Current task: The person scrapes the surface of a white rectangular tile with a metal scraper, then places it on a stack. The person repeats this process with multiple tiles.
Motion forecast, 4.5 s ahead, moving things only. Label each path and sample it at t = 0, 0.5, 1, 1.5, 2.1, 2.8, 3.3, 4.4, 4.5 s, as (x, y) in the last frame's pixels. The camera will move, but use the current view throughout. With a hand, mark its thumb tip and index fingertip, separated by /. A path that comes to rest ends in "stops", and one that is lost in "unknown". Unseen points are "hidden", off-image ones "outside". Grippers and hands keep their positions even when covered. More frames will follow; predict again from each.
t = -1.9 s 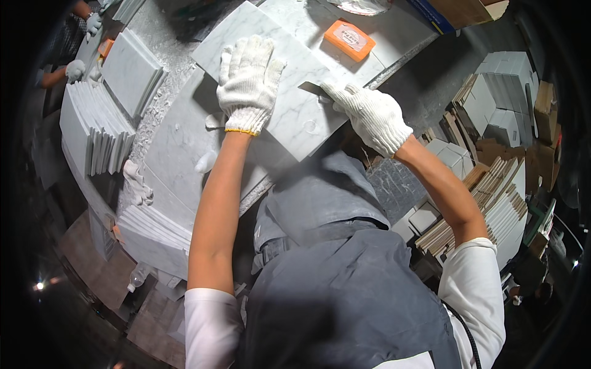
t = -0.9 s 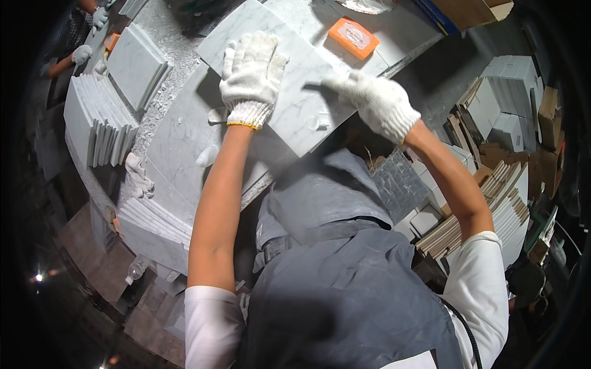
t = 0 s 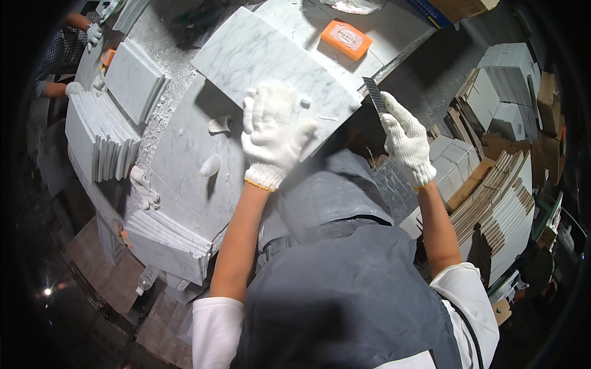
long metal scraper blade: (374, 93) (368, 91) (372, 92) (339, 99) (308, 113) (299, 134) (308, 145) (337, 87) (334, 87)
left hand: (316, 126)/(294, 88) (314, 122)/(313, 90) (329, 144)/(320, 118) (317, 143)/(309, 120) (273, 94)/(263, 71) (274, 93)/(265, 70) (246, 107)/(258, 66) (309, 190)/(297, 183) (306, 192)/(296, 187)
right hand: (381, 114)/(382, 97) (378, 114)/(377, 96) (379, 114)/(379, 96) (353, 126)/(350, 97) (333, 136)/(319, 112) (330, 133)/(311, 127) (347, 140)/(312, 136) (356, 117)/(354, 96) (354, 116)/(348, 98)

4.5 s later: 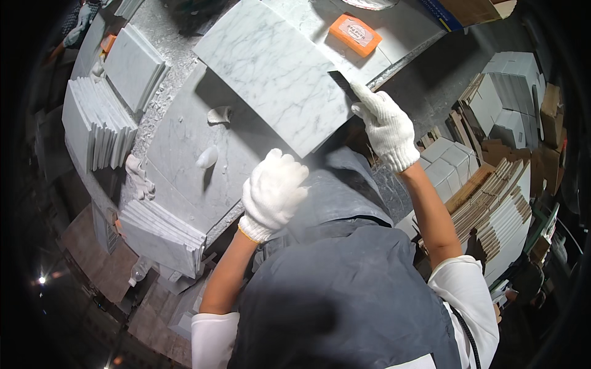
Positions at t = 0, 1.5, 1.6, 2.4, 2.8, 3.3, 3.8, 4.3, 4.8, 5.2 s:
long metal scraper blade: (341, 82) (317, 105) (323, 94) (304, 161) (297, 172) (300, 154) (318, 106) (314, 81) (307, 78) (304, 83)
short metal scraper blade: hidden hidden hidden hidden hidden hidden hidden hidden (344, 54) (311, 61)
left hand: (306, 189)/(296, 183) (296, 189)/(292, 181) (293, 189)/(290, 180) (307, 185)/(312, 178) (289, 195)/(298, 192) (288, 190)/(294, 177) (308, 133)/(307, 127) (308, 102)/(303, 101) (300, 98)/(299, 99) (301, 96)/(300, 97)
right hand: (359, 114)/(354, 94) (344, 125)/(318, 115) (346, 120)/(318, 104) (316, 191)/(313, 162) (300, 186)/(305, 161) (288, 166)/(296, 169) (393, 49)/(407, 37) (330, 1)/outside (365, 77)/(352, 65) (333, 92)/(315, 64)

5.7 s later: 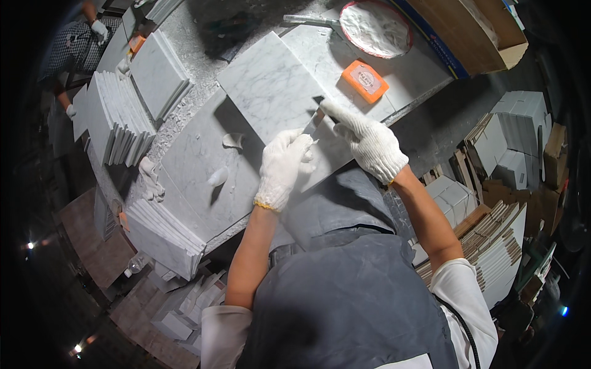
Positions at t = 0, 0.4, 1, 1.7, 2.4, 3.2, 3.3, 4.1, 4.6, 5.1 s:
long metal scraper blade: (314, 123) (313, 124) (317, 118) (316, 118) (322, 123) (310, 121) (312, 122) (307, 133) (336, 92) hidden
short metal scraper blade: (319, 101) (318, 103) (306, 131) (315, 117) (314, 133) (331, 111) (332, 104) (316, 117) (360, 91) (406, 50)
left hand: (306, 136)/(305, 135) (309, 136)/(308, 136) (309, 139)/(308, 138) (308, 137)/(307, 137) (305, 151)/(307, 137) (297, 142)/(290, 134) (298, 140)/(294, 138) (297, 137)/(296, 138) (332, 110)/(327, 97) (341, 50)/(332, 48)
right hand: (341, 133)/(325, 108) (340, 135)/(312, 113) (351, 139)/(320, 124) (349, 147)/(319, 125) (352, 148)/(324, 129) (344, 142)/(336, 115) (345, 133)/(339, 103) (339, 144)/(322, 117) (371, 107)/(367, 80) (418, 62)/(415, 52)

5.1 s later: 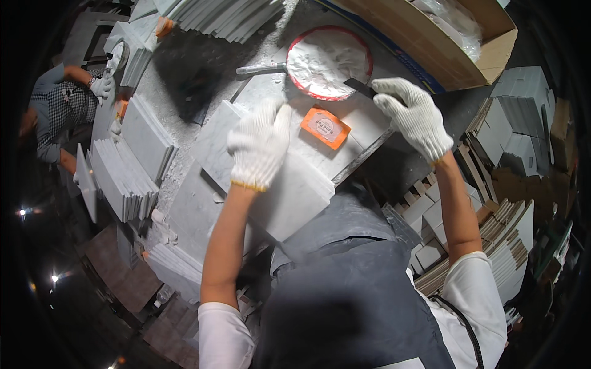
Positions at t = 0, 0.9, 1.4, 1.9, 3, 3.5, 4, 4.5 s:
short metal scraper blade: (360, 88) (364, 73) stops
small curled white sanding pad: (220, 197) (220, 197) (220, 197) (218, 190) (287, 212) (288, 213) (290, 223) (260, 191)
left hand: (287, 112)/(280, 108) (328, 223)/(321, 189) (252, 227)/(245, 221) (235, 195)/(229, 190) (264, 243)/(266, 222) (256, 244)/(256, 224) stops
right hand: (377, 98)/(375, 83) (359, 150)/(358, 124) (296, 250)/(292, 217) (300, 256)/(300, 242) (303, 213)/(297, 206) (304, 215)/(298, 206) (308, 222)/(298, 214) (271, 209)/(271, 200)

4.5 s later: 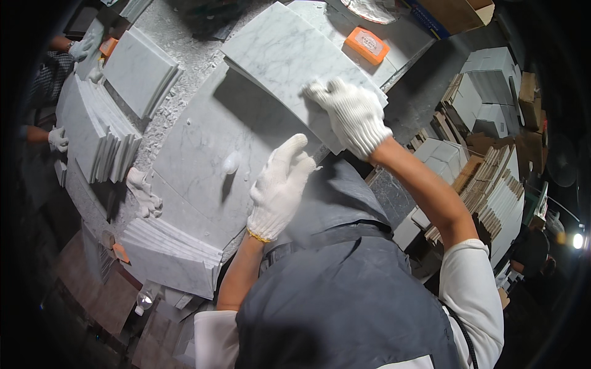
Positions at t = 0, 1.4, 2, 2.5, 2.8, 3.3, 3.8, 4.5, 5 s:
white marble tile: (305, 74) (305, 74) (305, 74) (301, 71) (300, 75) (299, 77) (261, 85) (89, 186) (82, 174)
small curled white sanding pad: (311, 91) (262, 138) (235, 143) stops
left hand: (308, 164)/(296, 142) (261, 162)/(249, 149) (293, 149)/(280, 140) (306, 134)/(296, 135) (308, 122)/(298, 136) (310, 114)/(299, 139) (252, 124)/(263, 128) (95, 211)/(99, 206) (87, 199)/(91, 195)
right hand: (323, 113)/(321, 104) (292, 152)/(274, 132) (343, 150)/(330, 116) (382, 137)/(378, 123) (370, 102)/(365, 88) (365, 123)/(360, 99) (355, 100)/(349, 80) (313, 67)/(314, 49) (325, 66)/(324, 51)

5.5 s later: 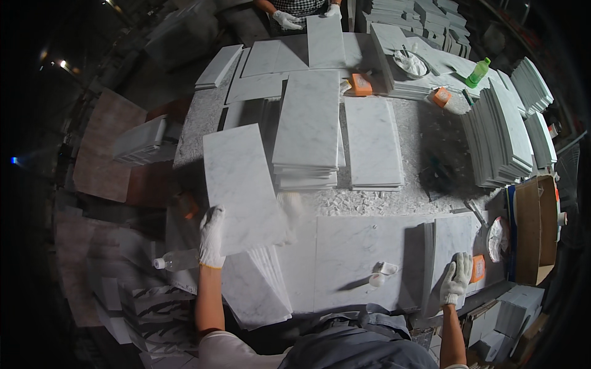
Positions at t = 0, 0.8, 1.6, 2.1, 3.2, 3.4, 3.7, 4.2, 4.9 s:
white marble tile: (242, 187) (240, 179) (308, 110) (308, 116) stops
left hand: (219, 207)/(223, 207) (213, 203)/(218, 198) (281, 114)/(282, 119) (251, 94)/(247, 104) (427, 321)/(429, 308) (443, 305)/(453, 289) (454, 253)/(459, 227) (411, 316)/(421, 301) (351, 283)/(330, 266)
right hand: (455, 265)/(461, 255) (454, 264)/(460, 254) (453, 266)/(460, 257) (453, 265)/(457, 257) (427, 308)/(432, 289) (461, 316)/(467, 306) (457, 324)/(459, 315) (464, 304)/(466, 296) (498, 273)/(505, 271)

